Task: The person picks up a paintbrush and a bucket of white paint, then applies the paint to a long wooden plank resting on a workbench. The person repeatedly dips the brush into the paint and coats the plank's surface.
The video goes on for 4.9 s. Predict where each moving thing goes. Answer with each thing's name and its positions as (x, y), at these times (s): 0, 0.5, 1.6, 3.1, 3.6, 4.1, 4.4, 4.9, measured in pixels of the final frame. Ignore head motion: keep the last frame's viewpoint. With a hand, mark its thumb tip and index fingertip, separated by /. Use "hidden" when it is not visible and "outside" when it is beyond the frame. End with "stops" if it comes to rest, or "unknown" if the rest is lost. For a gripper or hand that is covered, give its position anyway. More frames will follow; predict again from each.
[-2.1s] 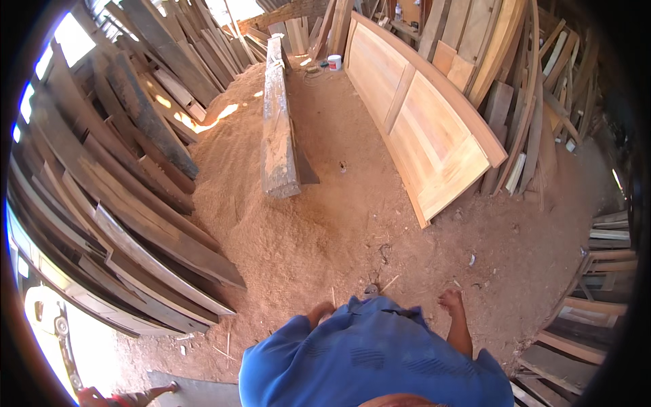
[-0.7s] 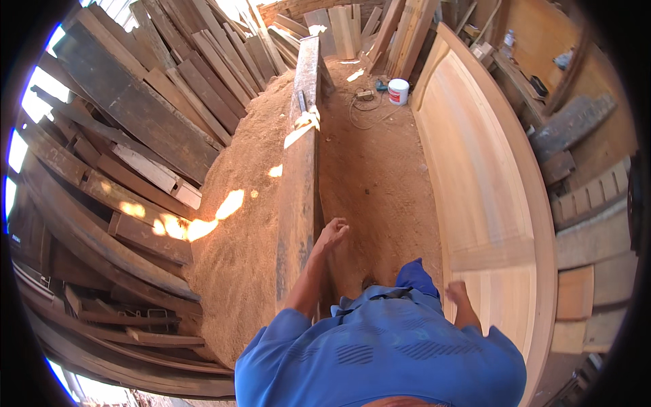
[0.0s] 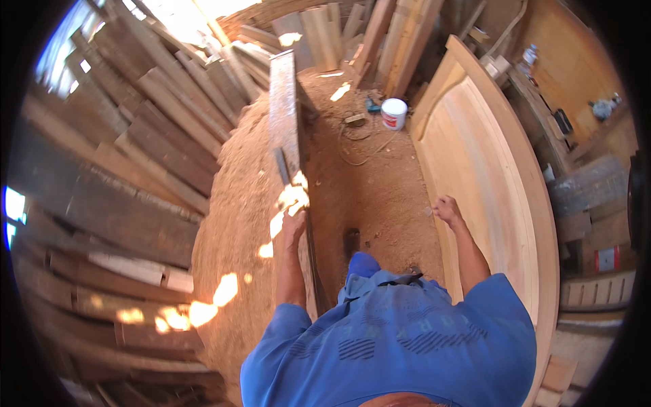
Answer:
dark metal hammer: (283, 169) (279, 174) (408, 150) (423, 59) (424, 55) (414, 100) (400, 163) (372, 222)
left hand: (303, 211)/(287, 208) (294, 195)/(293, 199) (403, 159)/(416, 153) (451, 51)/(458, 51) (450, 50)/(457, 49) (448, 52)/(456, 49) (453, 85)/(461, 83) (476, 192)/(488, 202)
right hand: (438, 201)/(436, 207) (423, 257)/(419, 261) (412, 148)/(403, 150) (431, 65)/(430, 67) (429, 60)/(429, 63) (400, 109)/(402, 117) (391, 164)/(388, 173) (379, 225)/(372, 224)

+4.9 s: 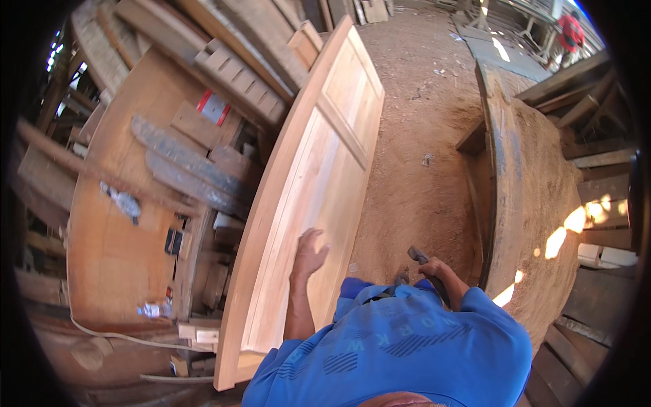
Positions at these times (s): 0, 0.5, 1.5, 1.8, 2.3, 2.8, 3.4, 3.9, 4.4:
dark metal hammer: (429, 271) (446, 221) (454, 101) (424, 63) (393, 53) (376, 40) (377, 38) (374, 31) (355, 26)
long wooden plank with mortise slots: (287, 142) (287, 142) (287, 142) (287, 142) (287, 142) (287, 142) (287, 142) (287, 142) (315, 95)
left hand: (326, 247)/(320, 232) (319, 143)/(309, 130) (345, 61)/(333, 53) (343, 44)/(332, 38) (346, 42)/(331, 40) (346, 40)/(336, 43) (342, 35)/(333, 36) stops
right hand: (418, 269)/(423, 273) (437, 218)/(440, 222) (445, 95)/(446, 98) (417, 59)/(418, 62) (385, 53)/(387, 54) (366, 42)/(367, 44) (370, 40)/(372, 40) (367, 33)/(368, 35) (348, 24)/(342, 30)

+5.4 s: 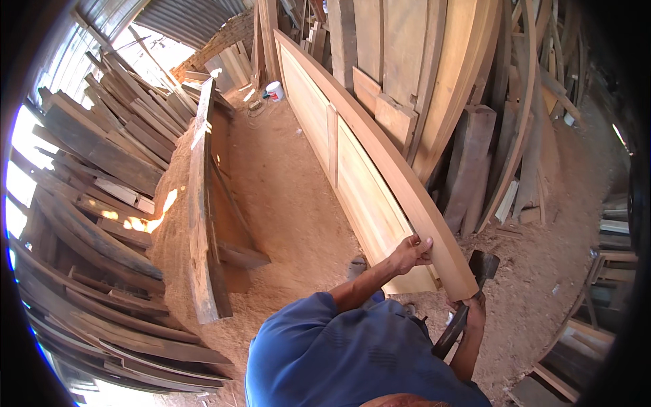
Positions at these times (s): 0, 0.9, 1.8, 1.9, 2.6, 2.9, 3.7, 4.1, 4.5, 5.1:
dark metal hammer: (466, 303) (459, 304) hidden hidden (340, 198) (324, 159) hidden hidden (269, 69) (268, 61)
long wooden plank with mortise slots: (364, 127) (372, 150) (352, 93) (352, 93) (352, 93) (352, 93) (352, 93) (352, 93) (352, 93) (290, 41)
left hand: (431, 236)/(435, 240) (421, 240)/(422, 246) (349, 210)/(350, 213) (324, 208)/(325, 212) (264, 178)/(263, 179) (241, 192)/(242, 197) (231, 100)/(232, 103) (236, 95)/(236, 99) (250, 70)/(249, 69) (281, 31)/(283, 31)
right hand: (466, 296)/(465, 281) (451, 294)/(450, 282) (413, 309)/(414, 314) (400, 299)/(404, 304) (348, 210)/(354, 214) (330, 173)/(336, 175) (297, 128)/(298, 129) (291, 107)/(293, 107) (270, 74)/(272, 76) (266, 60)/(268, 62)

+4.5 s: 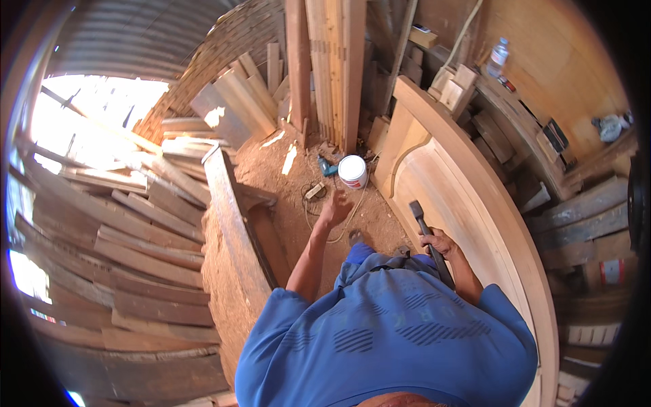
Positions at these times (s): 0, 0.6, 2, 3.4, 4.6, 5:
dark metal hammer: (429, 241) (384, 187) (376, 289) (403, 289) stops
long wooden plank with mortise slots: (521, 239) (499, 220) (514, 216) (509, 287) (440, 313) (412, 315)
left hand: (352, 203)/(343, 190) (407, 89)/(404, 85) (412, 47)/(414, 51) (369, 57)/(373, 62) (375, 77)/(374, 82) (381, 82)/(379, 85)
right hand: (422, 241)/(422, 241) (377, 163)/(380, 166) (386, 276)/(384, 281) (523, 311)/(525, 294) (446, 328)/(453, 314) (413, 330)/(419, 319)

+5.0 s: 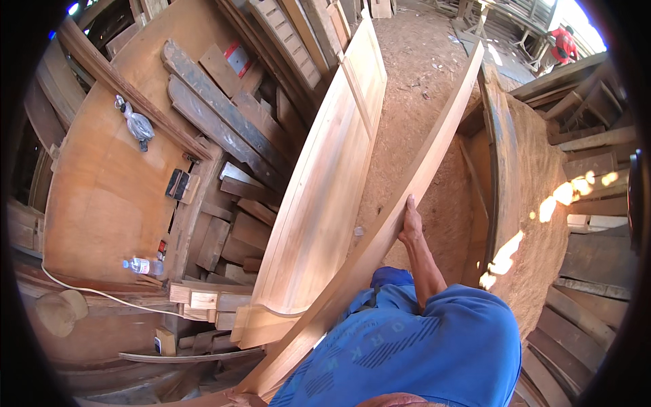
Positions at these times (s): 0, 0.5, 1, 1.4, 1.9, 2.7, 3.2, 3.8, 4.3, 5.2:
long wooden plank with mortise slots: (400, 206) (413, 216) (422, 227) (431, 241) (488, 259) (497, 236) (502, 196) (499, 165) (487, 162) (491, 176)
left hand: (237, 370)/(240, 370) (253, 377)/(253, 379) (300, 352)/(305, 355) (353, 323)/(361, 324) (418, 330)/(413, 329) (405, 267)/(401, 268) (422, 221)/(418, 225) (491, 133)/(489, 127) (492, 113)/(486, 105) (516, 131)/(513, 129)
right hand: (410, 195)/(398, 199) (416, 214)/(416, 218) (431, 240)/(413, 240) (427, 264)/(420, 262) (480, 294)/(484, 292) (476, 327)/(483, 326) (500, 233)/(505, 233) (495, 209)/(500, 210) (487, 204)/(490, 207) (491, 197)/(489, 198)

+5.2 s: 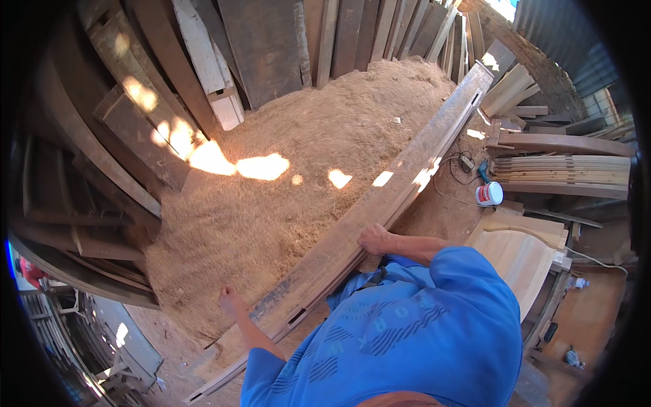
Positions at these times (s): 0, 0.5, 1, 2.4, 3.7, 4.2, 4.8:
long wooden plank with mortise slots: (346, 267) (347, 251) (425, 191) (427, 135) (442, 140) (431, 138) (432, 140)
white paint bucket with red label: (489, 194) (489, 194) (489, 194) (489, 194) (490, 193) (497, 180) (518, 100)
thin wooden brush stick: hidden (305, 233) (445, 199) (486, 191) (495, 193) (505, 179) (531, 95)
left hand: (229, 288)/(229, 291) (290, 225)/(286, 223) (422, 189)/(419, 189) (431, 126)/(424, 113) (435, 126)/(429, 115) (431, 130)/(424, 119) (438, 138)/(432, 130)
right hand: (370, 246)/(369, 245) (362, 243)/(357, 234) (442, 214)/(438, 215) (482, 201)/(482, 201) (489, 197)/(485, 202) (498, 182)/(495, 186) (520, 100)/(518, 105)

